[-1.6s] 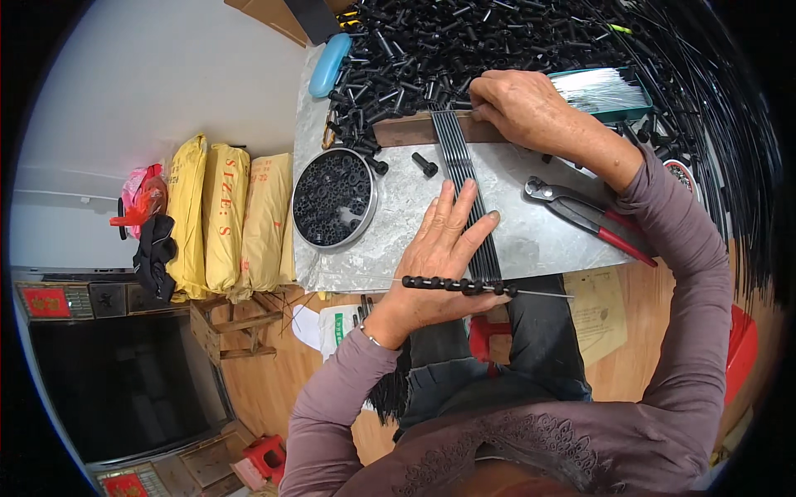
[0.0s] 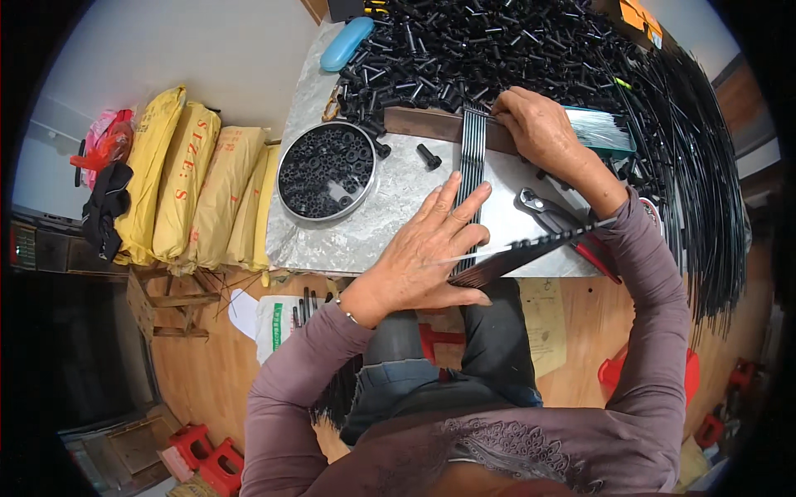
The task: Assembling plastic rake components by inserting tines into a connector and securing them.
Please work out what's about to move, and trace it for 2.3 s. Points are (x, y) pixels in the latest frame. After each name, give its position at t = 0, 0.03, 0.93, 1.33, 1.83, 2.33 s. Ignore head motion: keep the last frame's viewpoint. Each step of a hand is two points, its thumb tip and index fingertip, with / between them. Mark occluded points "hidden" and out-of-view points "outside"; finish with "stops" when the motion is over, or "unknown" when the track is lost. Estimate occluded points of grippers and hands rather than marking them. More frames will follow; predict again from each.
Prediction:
thin metal wire: hidden hidden hidden hidden (584, 126) (482, 122)
left hand: (481, 300)/(482, 235) (481, 299)/(483, 234) (481, 295)/(489, 220) stops
right hand: (506, 113)/(503, 109) (507, 113)/(504, 108) (509, 117)/(507, 113) (570, 104)/(569, 96) (607, 127)/(609, 123) (523, 115)/(519, 109)

